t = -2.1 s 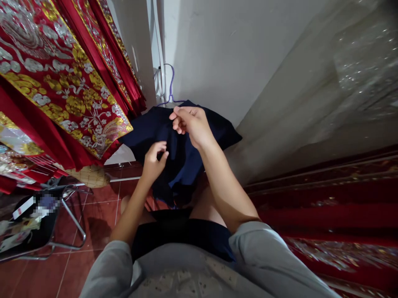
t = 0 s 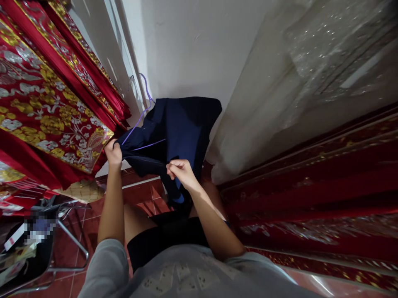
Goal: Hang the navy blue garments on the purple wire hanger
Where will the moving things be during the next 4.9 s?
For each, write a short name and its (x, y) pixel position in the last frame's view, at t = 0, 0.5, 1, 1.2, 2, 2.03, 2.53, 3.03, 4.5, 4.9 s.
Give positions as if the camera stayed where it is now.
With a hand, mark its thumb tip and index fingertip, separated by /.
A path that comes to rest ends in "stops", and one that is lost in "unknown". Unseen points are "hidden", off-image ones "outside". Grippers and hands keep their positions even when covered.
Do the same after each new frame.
navy blue garment: (171, 141) (167, 174) (161, 180) (167, 172) (164, 167) (164, 167) (161, 165) (158, 174) (163, 153) (164, 143)
purple wire hanger: (150, 108) (150, 108) (150, 108) (150, 108) (150, 108) (150, 108) (150, 108) (152, 113) (146, 109) (157, 84)
right hand: (167, 167)/(168, 174) (159, 180)/(160, 168) (157, 167)/(159, 170) (166, 147)/(164, 150) (177, 132)/(182, 136) (179, 132)/(183, 136) (183, 129)/(189, 133) (176, 139)/(174, 136) unknown

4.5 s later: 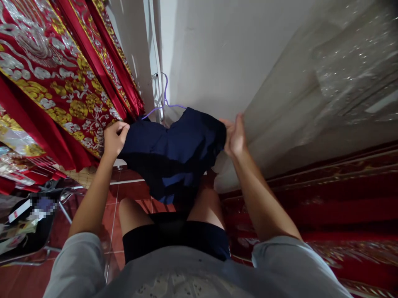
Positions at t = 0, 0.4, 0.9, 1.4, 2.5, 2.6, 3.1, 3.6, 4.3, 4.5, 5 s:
navy blue garment: (173, 151) (177, 140) (158, 190) (149, 178) (173, 150) (174, 150) (175, 144) (175, 144) (174, 143) (174, 143) (166, 144)
purple wire hanger: (165, 105) (182, 82) (151, 153) (139, 150) (158, 104) stops
left hand: (128, 125)/(129, 127) (140, 120)/(139, 111) (165, 163)/(163, 164) (138, 156)/(140, 161) (164, 154)/(163, 145) (165, 155)/(165, 152) (169, 170)/(167, 166) (172, 173)/(169, 170) (174, 176)/(171, 171) (173, 174)/(172, 169) (176, 167)/(175, 164)

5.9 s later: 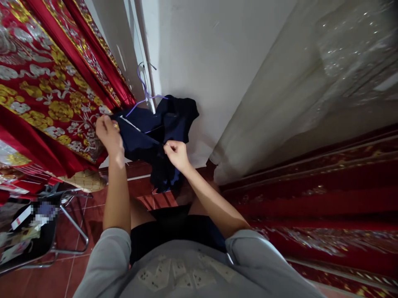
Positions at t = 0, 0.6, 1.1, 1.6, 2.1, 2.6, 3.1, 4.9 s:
navy blue garment: (160, 139) (160, 142) (163, 139) (162, 153) (164, 176) (169, 160) (164, 164) (173, 149)
left hand: (107, 117)/(112, 121) (131, 134)/(126, 141) (116, 138)/(118, 135) (140, 158)/(145, 160) (161, 160)/(160, 159) (153, 177)/(154, 172) (128, 170)/(130, 173) (128, 118)/(131, 116)
right hand: (164, 145)/(169, 153) (179, 153)/(179, 162) (170, 159)/(169, 168) (162, 167)/(163, 168) (160, 163)/(159, 160) (167, 124)/(160, 118) (171, 132)/(178, 136) unknown

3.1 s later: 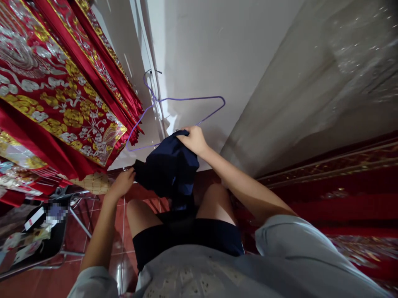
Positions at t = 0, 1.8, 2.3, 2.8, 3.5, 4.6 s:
navy blue garment: (172, 167) (180, 152) (179, 150) (167, 164) (167, 157) (156, 149)
purple wire hanger: (157, 108) (156, 106) (155, 107) (137, 126) (180, 110) (161, 103)
left hand: (135, 173)/(137, 176) (136, 122)/(138, 120) (137, 125)/(140, 122) (145, 124)/(144, 124) (143, 145)/(158, 151) (154, 164)/(152, 160)

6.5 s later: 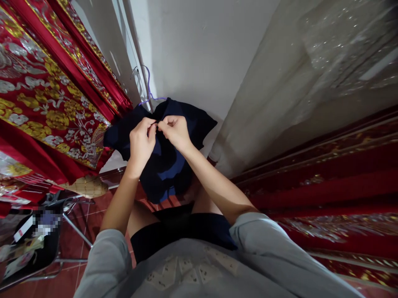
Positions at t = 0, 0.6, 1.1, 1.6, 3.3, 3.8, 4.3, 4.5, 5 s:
navy blue garment: (162, 153) (161, 142) (177, 163) (167, 171) (181, 139) (173, 142) (172, 133) (158, 159) (152, 184)
purple wire hanger: (149, 99) (149, 99) (149, 99) (149, 99) (149, 94) (148, 99) (157, 74) (121, 114) (128, 163)
left hand: (156, 124)/(158, 124) (118, 146)/(121, 149) (156, 153)/(158, 154) (157, 170)/(159, 171) (125, 123)/(127, 118) (121, 118)/(123, 121) (127, 110)/(133, 99) (123, 115)/(138, 115) (135, 167)/(135, 174)
right hand: (156, 121)/(161, 130) (166, 149)/(168, 154) (170, 168)/(169, 160) (163, 142)/(155, 137) unknown

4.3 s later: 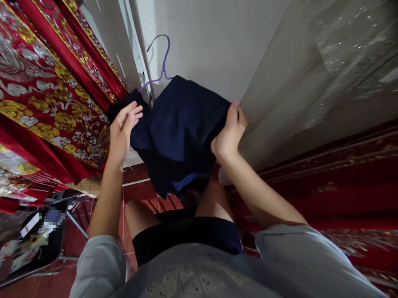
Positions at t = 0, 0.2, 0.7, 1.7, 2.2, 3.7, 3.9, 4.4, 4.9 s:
navy blue garment: (177, 137) (162, 162) (155, 187) (167, 152) (165, 141) (168, 151) (169, 154) (173, 142) (166, 141)
purple wire hanger: (163, 78) (127, 117) (133, 166) (147, 105) stops
left hand: (133, 113)/(139, 102) (128, 118)/(143, 118) (140, 169)/(139, 176) (164, 160)/(163, 153) (169, 171)/(167, 168) (163, 162)/(154, 150) (151, 136)/(147, 124) (150, 125)/(149, 129) (119, 131)/(119, 138)
right hand: (239, 104)/(208, 112) (183, 172)/(168, 158) (173, 155)/(173, 164) (211, 103)/(202, 111) (178, 166)/(179, 164) (156, 115)/(161, 126) (157, 117)/(164, 127) (163, 140)/(168, 145) (168, 153)/(174, 156)

